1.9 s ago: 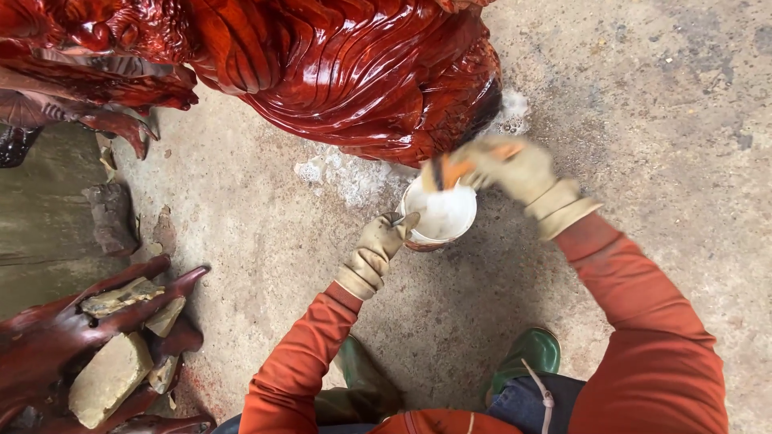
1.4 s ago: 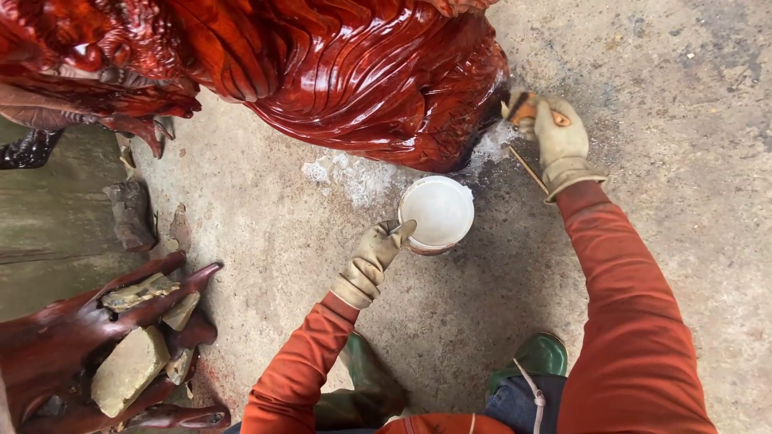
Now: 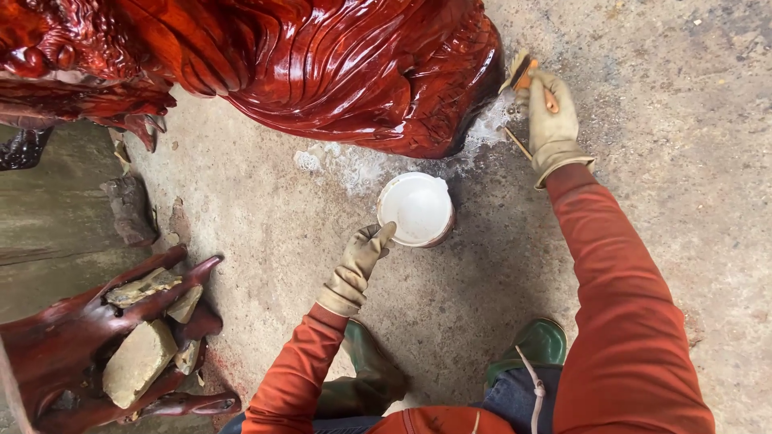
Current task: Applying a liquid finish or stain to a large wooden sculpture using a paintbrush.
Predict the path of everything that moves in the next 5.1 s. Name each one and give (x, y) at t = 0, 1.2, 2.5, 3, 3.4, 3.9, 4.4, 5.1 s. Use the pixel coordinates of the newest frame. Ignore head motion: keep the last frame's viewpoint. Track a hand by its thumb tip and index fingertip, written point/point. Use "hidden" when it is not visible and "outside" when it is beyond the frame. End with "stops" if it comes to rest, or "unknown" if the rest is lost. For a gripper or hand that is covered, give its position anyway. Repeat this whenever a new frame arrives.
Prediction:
white plastic tub: (416, 210) (416, 211) (441, 202) (459, 193) (449, 194) stops
orange-handled paintbrush: (527, 78) (454, 146) (434, 205) (426, 102) (452, 3) outside outside (454, 45)
left hand: (392, 225)/(389, 230) (397, 226)/(396, 241) (425, 214)/(421, 216) (448, 190)/(441, 195) (445, 190)/(439, 194) (447, 190)/(441, 186) (440, 194)/(437, 196) (438, 192)/(436, 197)
right hand: (526, 88)/(526, 80) (466, 146)/(456, 138) (426, 207)/(432, 198) (455, 89)/(451, 86) (490, 4)/outside outside outside (440, 60)/(466, 47)

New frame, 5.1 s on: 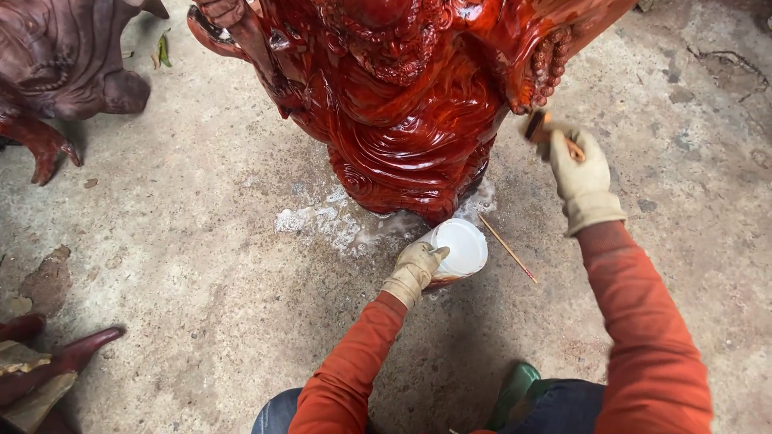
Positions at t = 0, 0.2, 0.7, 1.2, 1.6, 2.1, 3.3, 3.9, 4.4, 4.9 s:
white plastic tub: (451, 253) (453, 252) (450, 251) (454, 252) (453, 251) (452, 249) (454, 247) (450, 246) (471, 246) (469, 202)
orange-handled paintbrush: (546, 131) (495, 219) (457, 243) outside outside outside outside (516, 44) (474, 234) outside
left hand: (447, 248)/(434, 256) (448, 246)/(434, 255) (445, 243)/(431, 253) (451, 247)/(435, 247) (453, 245)/(438, 245) (449, 244)/(435, 241) (451, 242)/(436, 239) (444, 243)/(433, 243) (468, 227)/(453, 235) (456, 200)/(447, 205)
right hand: (543, 136)/(547, 135) (498, 213)/(497, 213) (457, 232)/(455, 239) (594, 23)/outside outside outside (498, 31)/(481, 9) (510, 83)/(497, 75) (455, 236)/(467, 236) outside

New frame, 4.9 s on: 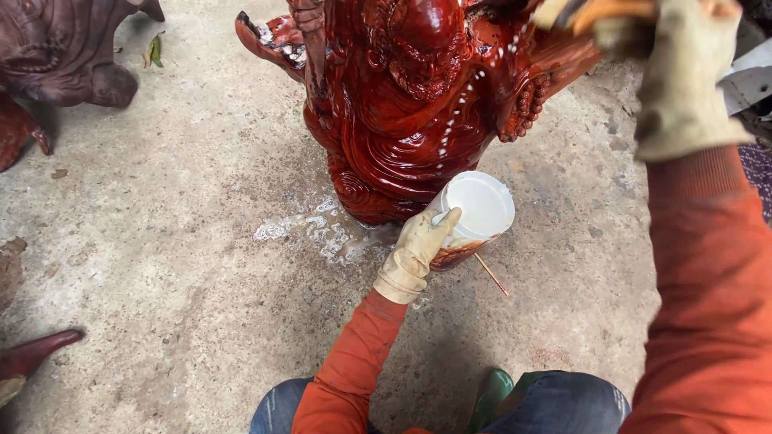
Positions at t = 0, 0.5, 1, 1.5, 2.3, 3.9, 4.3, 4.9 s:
white plastic tub: (468, 217) (472, 228) (474, 227) (468, 231) (459, 237) (463, 243) (457, 242) (448, 250)
orange-handled paintbrush: (603, 12) (490, 36) (517, 39) (541, 46) (535, 79) (634, 44) (640, 51) (648, 61)
left hand: (458, 213)/(446, 219) (463, 221)/(453, 221) (454, 234)/(460, 223) (452, 230)/(448, 223) (447, 227)/(434, 231) (450, 235)/(440, 244) (448, 234)/(432, 236) (440, 241)/(424, 240)
right hand: outside/(614, 0) (485, 62)/(496, 50) (512, 70)/(502, 60) (535, 78)/(535, 57) (560, 87)/(550, 81) (677, 56)/(652, 59) unknown

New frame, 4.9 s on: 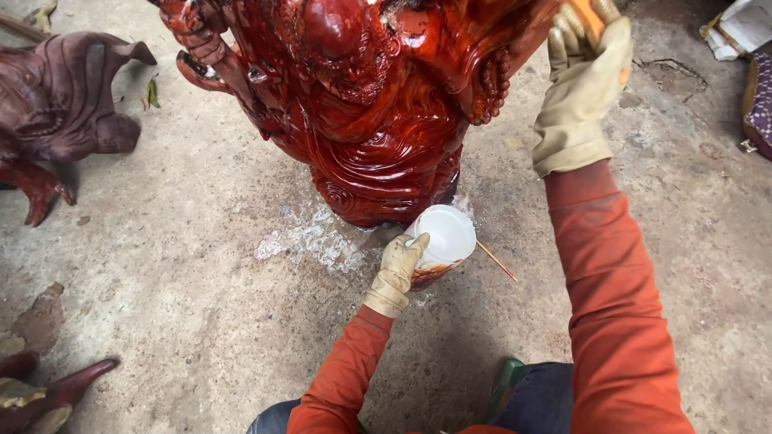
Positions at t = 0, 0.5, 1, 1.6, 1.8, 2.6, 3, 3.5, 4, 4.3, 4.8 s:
white plastic tub: (438, 244) (441, 263) (428, 275) (424, 282) (427, 280) (425, 278) (395, 271) (374, 243) (377, 243) (366, 234) (339, 247)
orange-handled paintbrush: (589, 17) (491, 142) (464, 192) (465, 204) (462, 185) (434, 193) (397, 271) (331, 131) (325, 104) (367, 101) (341, 228)
left hand: (427, 236)/(414, 235) (428, 250)/(420, 259) (407, 272)/(398, 278) (400, 272)/(396, 279) (405, 269)/(398, 275) (410, 273)/(402, 283) (384, 288)/(380, 275) (364, 245)/(361, 258) (372, 247)/(366, 256) (359, 238)/(358, 247) (340, 241)/(344, 251)
right hand: (617, 19)/(595, 9) (505, 146)/(499, 141) (472, 200)/(465, 190) (474, 218)/(464, 209) (474, 191)/(469, 181) (446, 207)/(438, 200) (388, 273)/(392, 274) (339, 173)/(329, 155) (311, 129)/(343, 144) (350, 123)/(391, 147) (323, 233)/(338, 231)

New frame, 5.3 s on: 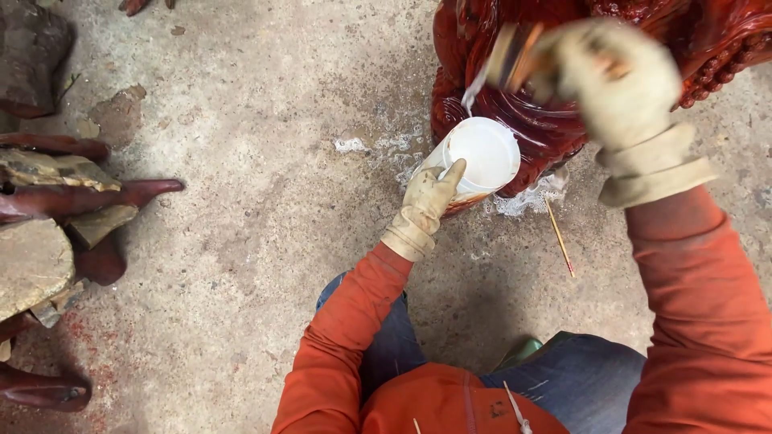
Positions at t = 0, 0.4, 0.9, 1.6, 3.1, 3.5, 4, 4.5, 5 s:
white plastic tub: (472, 163) (470, 165) (467, 161) (461, 161) (433, 163) (429, 163) (446, 162) stops
orange-handled paintbrush: (534, 58) (544, 47) (545, 50) (468, 154) (457, 66) (452, 157) (481, 115) (505, 69) (529, 21)
left hand: (462, 155)/(446, 164) (461, 162)/(445, 170) (457, 161)/(438, 168) (452, 156)/(443, 173) (425, 151)/(420, 177) (424, 153)/(419, 177) (433, 151)/(428, 179) stops
right hand: (541, 62)/(544, 73) (543, 26)/(547, 39) (557, 54)/(536, 58) (456, 161)/(455, 156) (450, 110)/(445, 77) (447, 149)/(447, 145) (486, 103)/(477, 105) unknown

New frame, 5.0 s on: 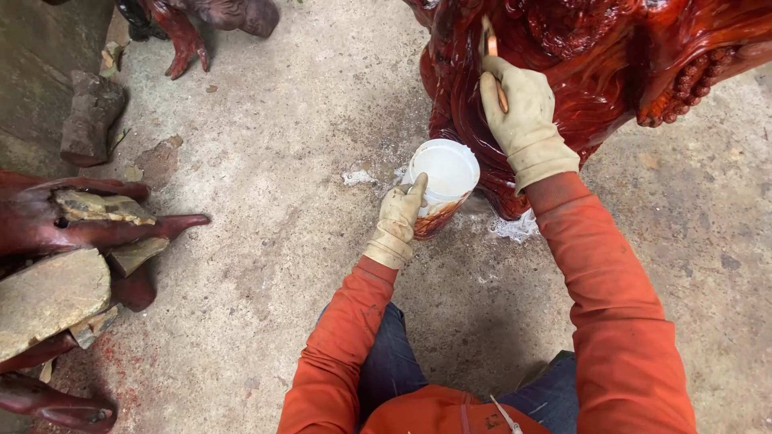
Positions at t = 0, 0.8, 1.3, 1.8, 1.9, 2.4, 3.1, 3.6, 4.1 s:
white plastic tub: (439, 184) (469, 211) (522, 262) outside outside outside outside outside outside
orange-handled paintbrush: (492, 54) (521, 194) (559, 231) hidden hidden hidden outside hidden hidden
left hand: (426, 174)/(424, 205) (444, 211)/(437, 214) (496, 263)/(496, 251) outside/(745, 248) outside/(737, 213) outside outside unknown
right hand: (487, 77)/(483, 69) (533, 191)/(524, 190) (559, 230)/(546, 227) unknown

